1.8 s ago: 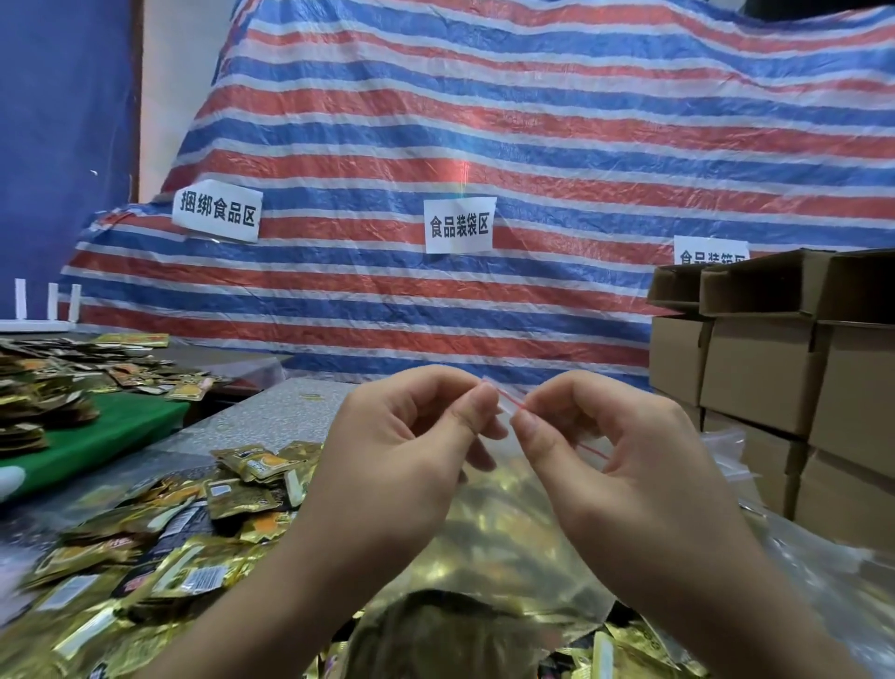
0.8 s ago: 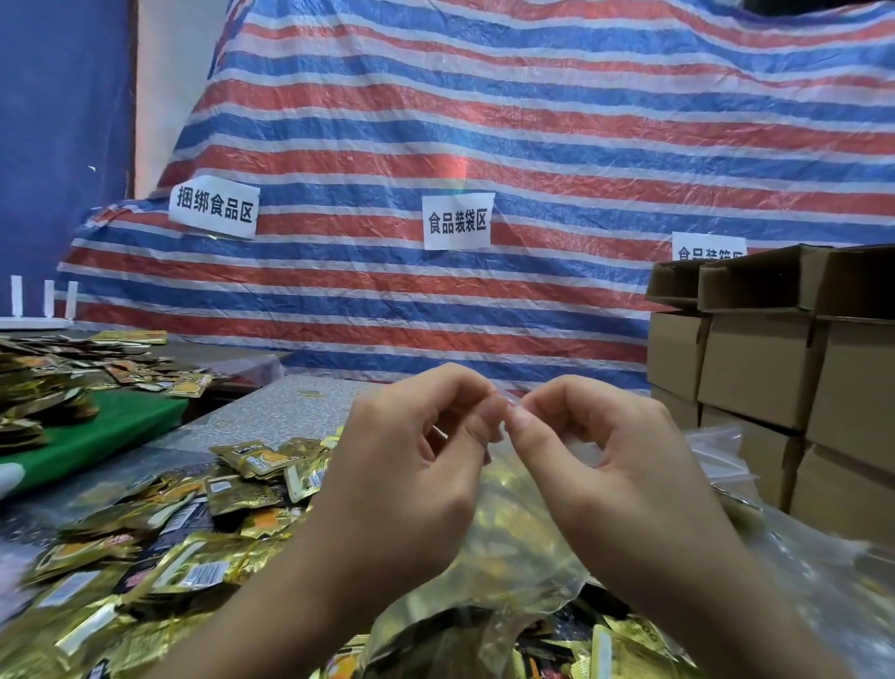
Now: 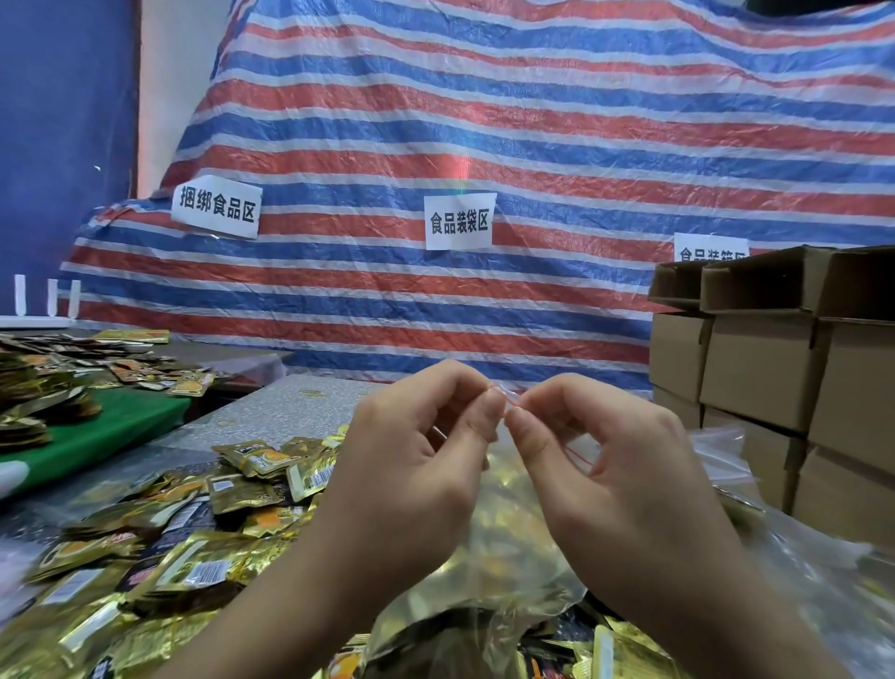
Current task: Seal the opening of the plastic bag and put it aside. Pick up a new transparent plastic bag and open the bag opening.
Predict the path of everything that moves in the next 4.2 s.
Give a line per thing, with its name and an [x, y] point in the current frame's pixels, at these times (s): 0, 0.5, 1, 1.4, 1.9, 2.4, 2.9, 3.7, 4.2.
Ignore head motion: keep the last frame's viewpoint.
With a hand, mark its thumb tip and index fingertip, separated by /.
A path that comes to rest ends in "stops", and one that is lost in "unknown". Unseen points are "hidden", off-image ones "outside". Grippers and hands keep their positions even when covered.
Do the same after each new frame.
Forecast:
clear zip bag of gold packets: [482, 560] [476, 549] [422, 522] [419, 508] [412, 527] [459, 552] [735, 539] [802, 565] [802, 565]
left hand: [507, 394]/[512, 428] [474, 373]/[484, 413] [391, 325]/[409, 345] [373, 318]/[389, 344] [423, 343]/[433, 359] [478, 402]/[480, 398] [467, 397]/[477, 399] [406, 388]/[392, 449] [39, 542]/[5, 551]
right hand: [502, 413]/[502, 443] [505, 414]/[517, 442] [541, 412]/[550, 441] [544, 428]/[548, 454] [481, 458]/[512, 336] [500, 502]/[478, 504] [684, 453]/[682, 460] [545, 393]/[553, 450] [490, 448]/[480, 462]

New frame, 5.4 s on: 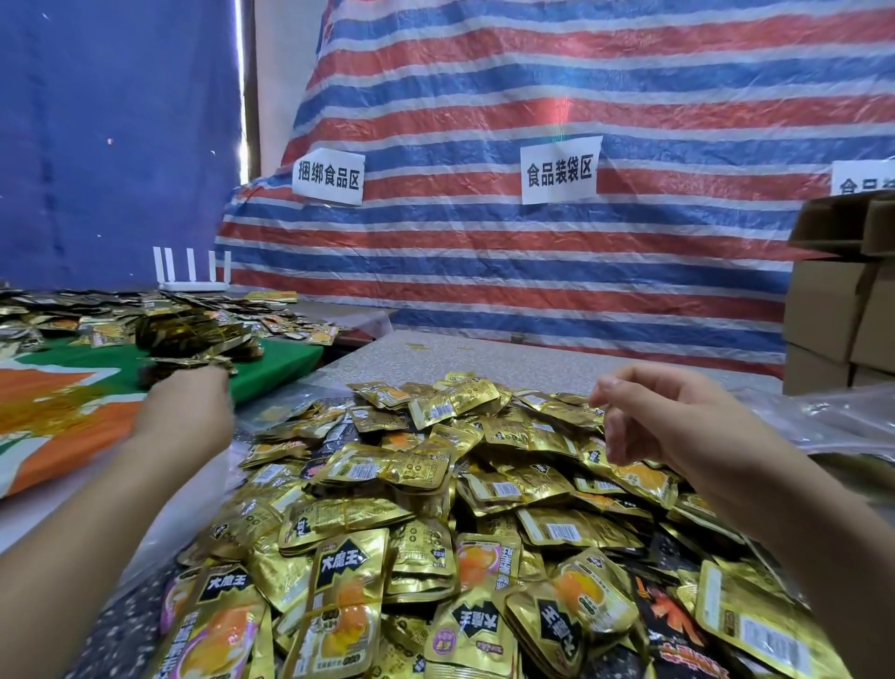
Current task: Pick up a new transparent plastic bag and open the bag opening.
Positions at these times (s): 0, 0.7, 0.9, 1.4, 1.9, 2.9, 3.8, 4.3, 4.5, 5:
clear zip bag: [154, 511] [644, 421] [645, 421] [630, 386] [655, 414] [645, 400] [647, 376] [670, 388] [664, 401] [659, 392]
left hand: [218, 390]/[224, 401] [592, 389]/[634, 353] [610, 392]/[622, 382] [607, 374]/[617, 396] [629, 382]/[630, 420] [623, 380]/[607, 420] [552, 336]/[550, 367] [632, 418]/[627, 317] [590, 406]/[621, 404] [606, 364]/[585, 390]
right hand: [595, 381]/[584, 408] [605, 393]/[639, 304] [622, 385]/[630, 344] [605, 368]/[609, 420] [623, 374]/[620, 423] [619, 403]/[609, 424] [688, 360]/[694, 395] [656, 374]/[665, 405] [668, 372]/[685, 407] [696, 358]/[717, 399]

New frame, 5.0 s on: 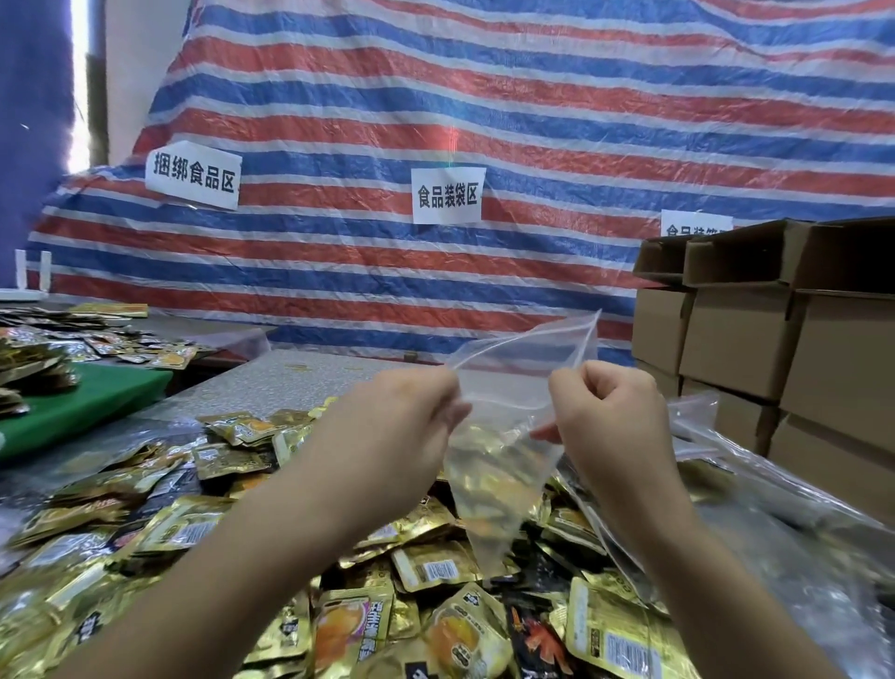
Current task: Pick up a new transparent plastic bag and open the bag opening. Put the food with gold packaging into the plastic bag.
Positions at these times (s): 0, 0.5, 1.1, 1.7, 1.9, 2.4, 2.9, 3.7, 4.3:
clear zip bag: [506, 434] [417, 393] [419, 416] [394, 357] [419, 305] [459, 541] [426, 534] [435, 502] [436, 522]
gold snack packet bundle: [447, 566] [447, 566] [421, 580] [508, 471] [552, 410] [621, 308] [527, 368] [556, 312] [491, 455]
left hand: [473, 391]/[454, 420] [325, 249]/[290, 356] [335, 258]/[307, 366] [255, 213]/[268, 324] [263, 202]/[272, 315] [460, 355]/[387, 432] [432, 315]/[380, 414] [438, 313]/[395, 417] [440, 326]/[401, 420]
right hand: [558, 381]/[577, 422] [482, 557]/[467, 562] [444, 598]/[412, 544] [517, 430]/[506, 449] [572, 379]/[545, 393] [637, 308]/[605, 280] [551, 369]/[529, 336] [583, 326]/[568, 295] [515, 458]/[475, 429]

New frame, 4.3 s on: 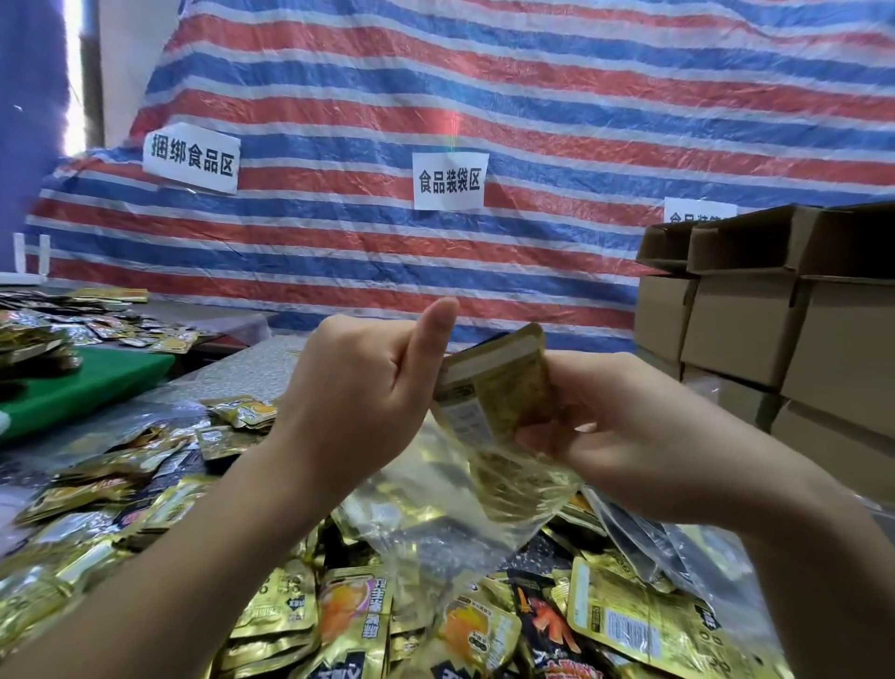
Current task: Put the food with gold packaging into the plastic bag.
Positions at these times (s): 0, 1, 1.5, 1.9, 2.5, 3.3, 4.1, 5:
clear zip bag: [441, 497] [429, 464] [375, 438] [348, 429] [360, 440] [381, 465] [402, 482] [418, 493]
gold snack packet bundle: [503, 420] [408, 551] [360, 528] [327, 521] [333, 534] [345, 567] [350, 585] [374, 577]
gold snack packet bundle: [468, 637] [468, 637] [468, 637] [450, 671] [453, 658] [512, 350] [487, 397] [474, 437]
left hand: [445, 304]/[406, 398] [404, 274]/[363, 364] [335, 235]/[308, 331] [290, 216]/[270, 315] [309, 227]/[290, 325] [378, 271]/[347, 359] [413, 289]/[384, 383] [455, 313]/[413, 387]
right hand: [518, 437]/[479, 408] [488, 398]/[491, 389] [444, 421]/[454, 432] [491, 659]/[415, 622] [467, 637]/[447, 595] [527, 368]/[513, 336] [472, 413]/[462, 380] [459, 439]/[476, 430]

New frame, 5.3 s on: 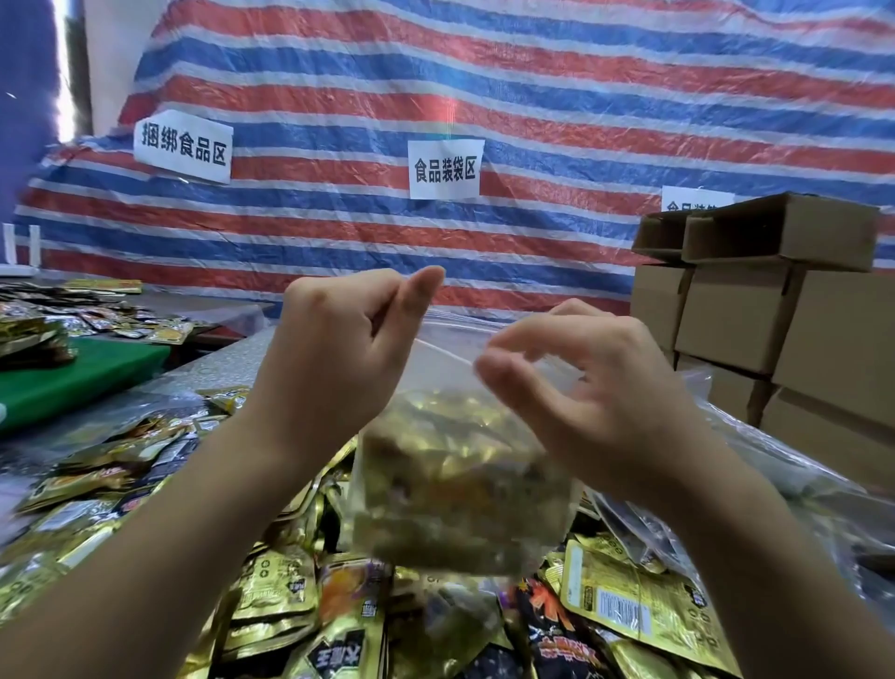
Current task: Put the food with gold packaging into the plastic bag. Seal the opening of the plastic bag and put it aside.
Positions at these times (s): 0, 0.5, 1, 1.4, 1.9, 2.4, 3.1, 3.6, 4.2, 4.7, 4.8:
clear zip bag: [461, 448] [466, 454] [471, 431] [480, 473] [477, 475] [469, 440] [467, 439] [475, 452] [451, 505] [584, 419] [586, 419]
gold snack packet bundle: [447, 543] [431, 580] [429, 555] [425, 592] [424, 592] [416, 580] [379, 554] [385, 561] [389, 589] hidden hidden
gold snack packet bundle: [454, 493] [456, 511] [451, 500] [469, 535] [468, 538] [455, 510] [409, 489] [415, 490] [420, 542] hidden hidden
left hand: [433, 277]/[389, 345] [455, 333]/[446, 314] [452, 285]/[471, 332] [495, 311]/[492, 364] [496, 314]/[495, 354] [454, 292]/[457, 339] [359, 273]/[375, 307] [362, 281]/[381, 315] [416, 331]/[417, 359] [409, 329]/[411, 337] [415, 338]/[416, 351]
right hand: [483, 352]/[477, 367] [488, 368]/[503, 367] [519, 307]/[535, 353] [479, 341]/[489, 366] [485, 338]/[486, 368] [484, 346]/[494, 373] [521, 366]/[533, 389] [539, 357]/[527, 370] [396, 500]/[403, 515] [505, 407]/[499, 419] [504, 409]/[495, 427]

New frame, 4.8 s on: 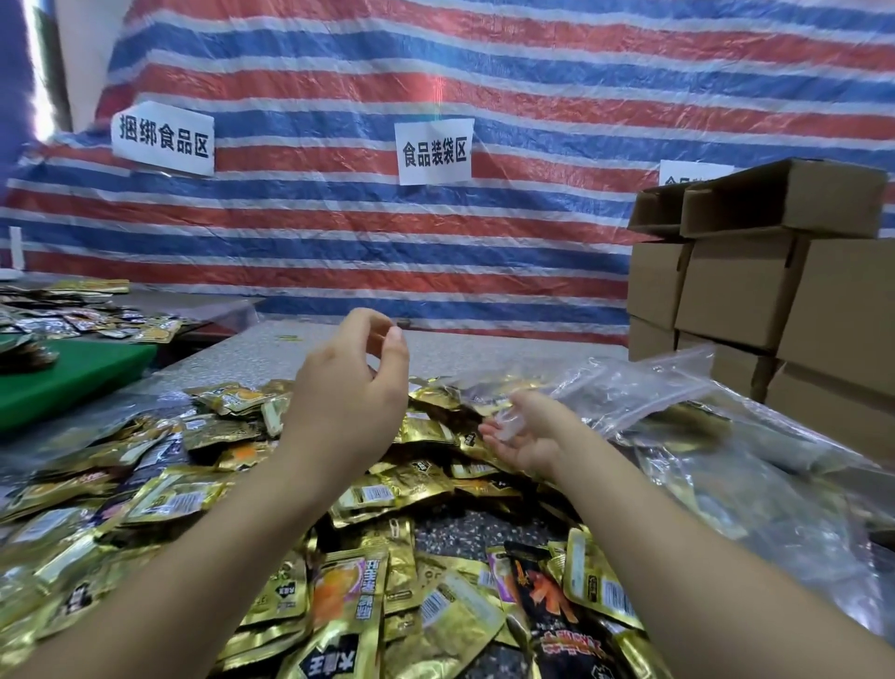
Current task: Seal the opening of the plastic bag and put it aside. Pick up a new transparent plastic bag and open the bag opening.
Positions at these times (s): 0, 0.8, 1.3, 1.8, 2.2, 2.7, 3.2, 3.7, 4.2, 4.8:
clear zip bag: [587, 403] [621, 406] stops
clear zip bag with red strip: hidden hidden outside outside outside [145, 373] [486, 357] [490, 413] [508, 420] [502, 436]
left hand: [400, 323]/[402, 337] [430, 403]/[414, 437] [289, 387]/[274, 413] [5, 535]/outside [39, 531]/outside [177, 354]/[174, 378] [490, 421]/[515, 384] [481, 387]/[475, 414] [472, 391]/[466, 420] [473, 420]/[450, 430]
right hand: [502, 396]/[494, 414] [494, 388]/[487, 396] [481, 366]/[487, 422] [436, 412]/[448, 465] [436, 419]/[450, 471] [439, 405]/[444, 461] [517, 352]/[471, 387] [479, 385]/[466, 391] [466, 400]/[460, 410] [452, 425]/[450, 432]

